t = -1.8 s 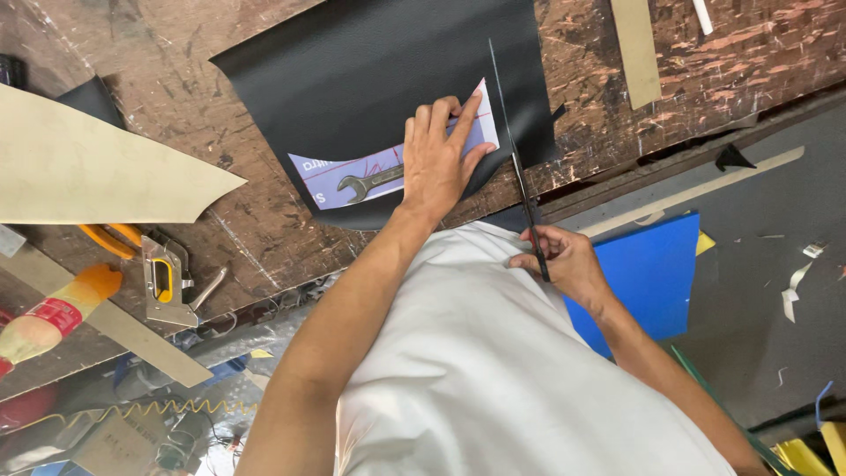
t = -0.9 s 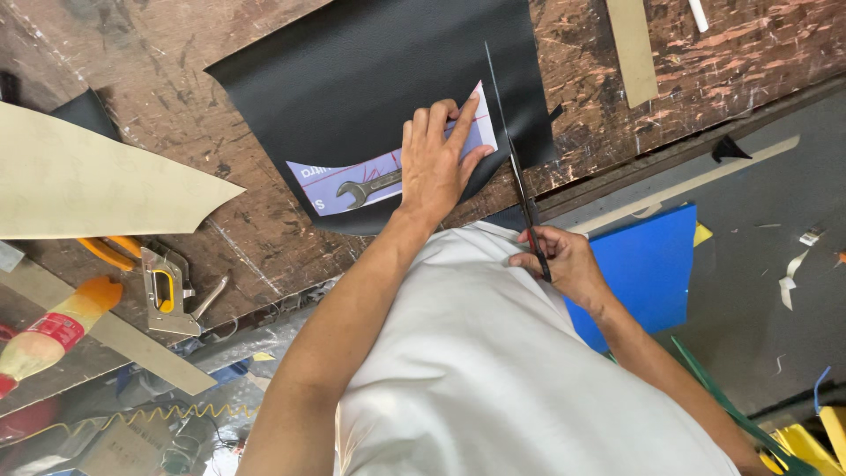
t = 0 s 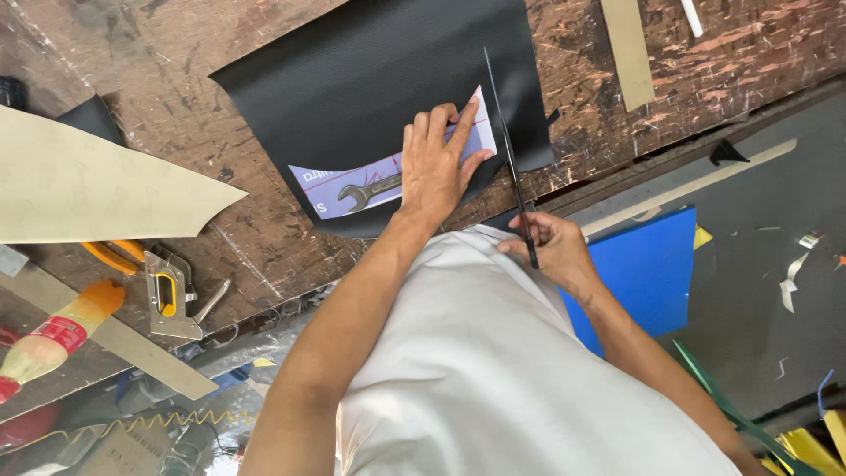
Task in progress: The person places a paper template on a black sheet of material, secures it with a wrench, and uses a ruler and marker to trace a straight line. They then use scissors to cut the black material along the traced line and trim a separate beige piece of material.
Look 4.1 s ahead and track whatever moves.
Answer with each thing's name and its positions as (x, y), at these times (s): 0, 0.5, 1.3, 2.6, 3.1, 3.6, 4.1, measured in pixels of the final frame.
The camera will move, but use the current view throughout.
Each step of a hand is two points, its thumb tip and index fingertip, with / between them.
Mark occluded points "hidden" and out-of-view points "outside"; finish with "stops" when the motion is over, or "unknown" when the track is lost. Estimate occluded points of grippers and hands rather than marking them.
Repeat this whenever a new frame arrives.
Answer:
scissors with red and black handles: (512, 159) (511, 157) (509, 149) (507, 136) (541, 141) (590, 18) outside
left hand: (489, 157)/(477, 100) (485, 153)/(474, 101) (474, 141)/(475, 100) (474, 144)/(472, 101) (467, 150)/(471, 112) (486, 142)/(468, 115) (488, 155)/(472, 107)
right hand: (500, 248)/(512, 232) (499, 239)/(511, 224) (492, 211)/(506, 197) (493, 200)/(504, 189) (559, 192)/(548, 188) (656, 40)/(631, 33) outside

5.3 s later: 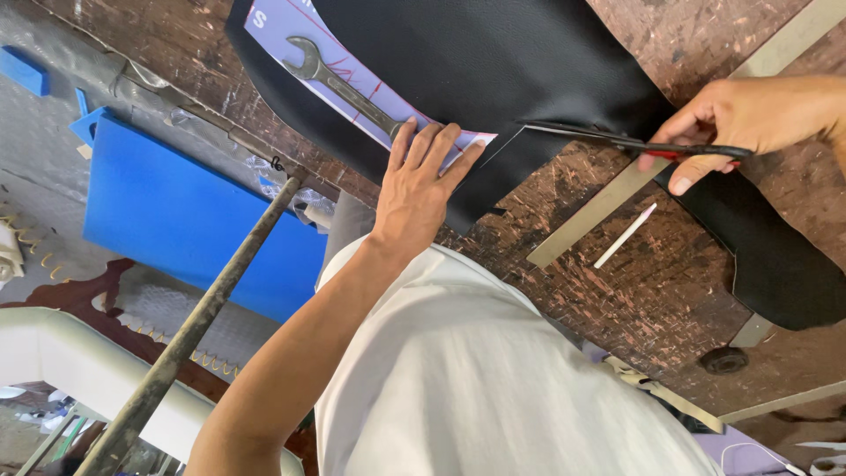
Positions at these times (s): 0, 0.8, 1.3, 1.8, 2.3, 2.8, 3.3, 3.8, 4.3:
scissors with red and black handles: (629, 143) (629, 140) (625, 135) (624, 136) (620, 137) (615, 136) (606, 137) (598, 139) (583, 144)
left hand: (444, 179)/(477, 141) (442, 178)/(478, 143) (443, 179)/(478, 143) (440, 180)/(478, 142) (440, 182)/(478, 142) (440, 181)/(478, 142) (446, 172)/(464, 142) (445, 172)/(464, 142) (454, 175)/(448, 125)
right hand: (674, 196)/(660, 170) (676, 192)/(661, 169) (670, 190)/(662, 160) (666, 190)/(664, 161) (656, 193)/(654, 165) (652, 191)/(648, 165) (638, 192)/(637, 165) (628, 196)/(630, 166) (611, 203)/(613, 170)

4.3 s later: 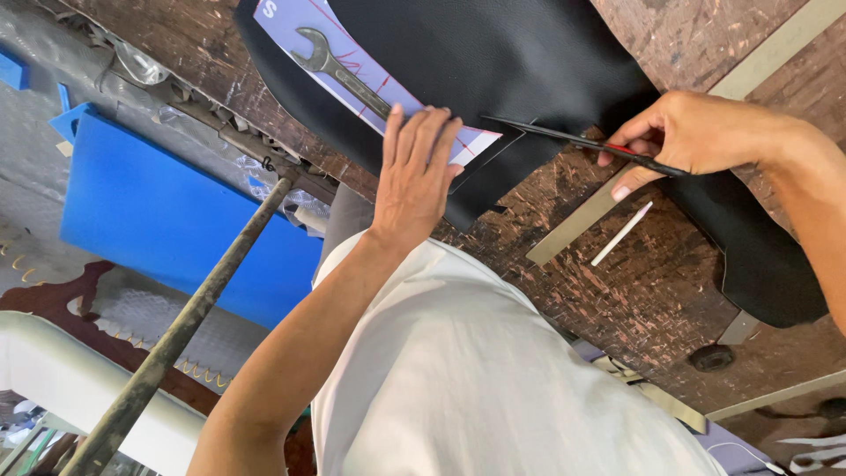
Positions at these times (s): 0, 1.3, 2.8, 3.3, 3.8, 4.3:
scissors with red and black handles: (584, 143) (557, 148) (517, 155) (505, 152) (491, 149) (476, 147)
left hand: (459, 170)/(456, 119) (463, 170)/(373, 85) stops
right hand: (612, 199)/(613, 169) (581, 206)/(583, 176) (529, 219)/(537, 189) (515, 220)/(528, 190) (500, 218)/(513, 190) (480, 219)/(495, 187)

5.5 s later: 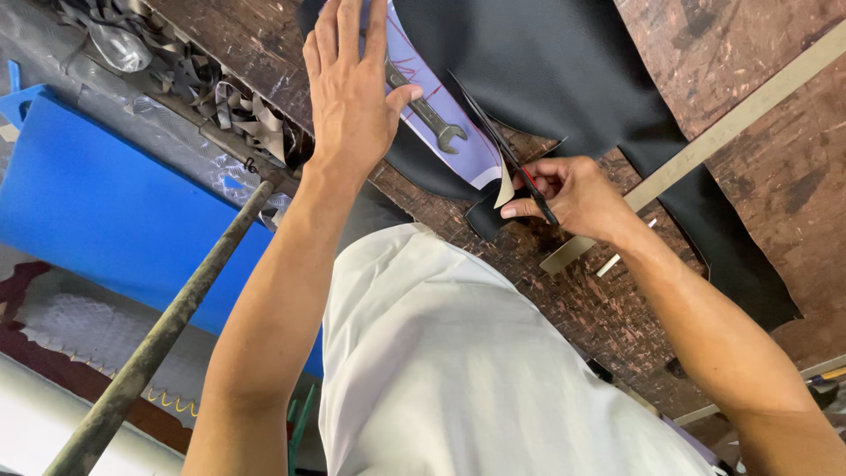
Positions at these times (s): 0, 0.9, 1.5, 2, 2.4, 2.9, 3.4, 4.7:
scissors with red and black handles: (508, 151) (486, 136) (480, 130) (469, 124) (459, 122) (445, 112) (432, 97) (419, 61)
right hand: (508, 214)/(514, 191) (482, 202)/(497, 184) (471, 193)/(485, 179) (455, 186)/(471, 173) (442, 183)/(458, 173) (427, 175)/(445, 168) (410, 164)/(427, 157) (394, 127)/(411, 121)

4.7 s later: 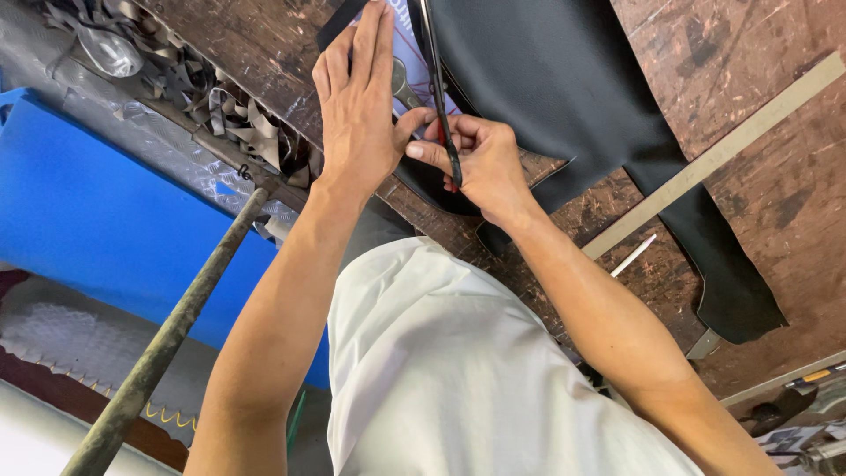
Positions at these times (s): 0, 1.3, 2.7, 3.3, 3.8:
scissors with red and black handles: (438, 86) (594, 140) outside (626, 79) (432, 234)
large black sheet of material: (542, 71) (610, 74) (668, 23) (702, 118) (616, 195)
purple paper template: (412, 79) (412, 79) (449, 14) (450, 43) (466, 32)
metal wrench: (412, 103) (412, 103) (431, 53) (436, 73) (441, 67)
curved black piece of material: hidden (433, 169) (480, 76) (480, 81) (483, 74)
left hand: (423, 118)/(381, 14) (426, 107)/(382, 7) (358, 120)/(363, 81) (374, 169)/(370, 115) (385, 164)/(434, 127)
right hand: (412, 149)/(427, 142) (553, 144)/(570, 123) outside (582, 87)/(653, 55) (395, 278)/(416, 255)

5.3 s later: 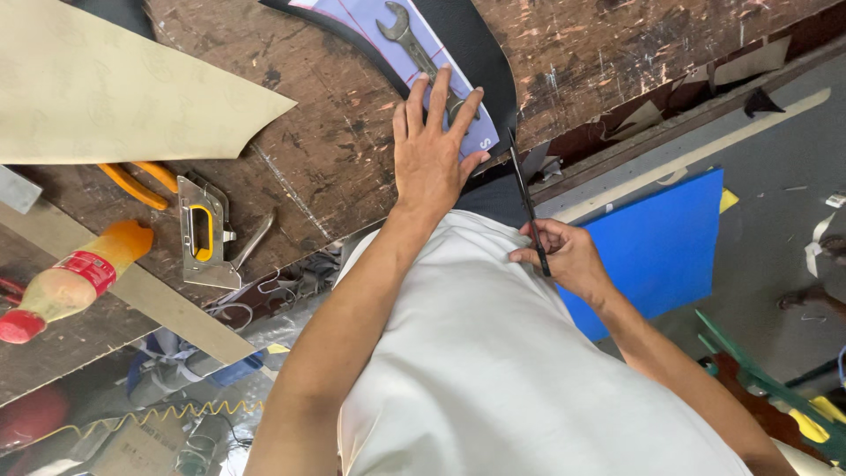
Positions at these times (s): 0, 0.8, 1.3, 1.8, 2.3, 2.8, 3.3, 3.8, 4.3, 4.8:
scissors with red and black handles: (525, 196) (528, 193) (529, 194) (525, 187) (525, 177) (525, 165) (524, 154) (519, 139) (516, 126) (511, 117)
left hand: (483, 161)/(479, 91) (483, 161)/(480, 90) (483, 161)/(480, 90) (483, 161)/(479, 92) (484, 161)/(475, 86) (484, 162)/(464, 80) (483, 161)/(456, 79) (482, 162)/(451, 77) stops
right hand: (511, 257)/(521, 239) (513, 254)/(524, 236) (514, 253)/(524, 238) (512, 249)/(525, 232) (513, 239)/(526, 225) (515, 228)/(529, 212) (519, 218)/(530, 199) (516, 204)/(526, 186) (514, 192)/(524, 173) (509, 182)/(521, 162)

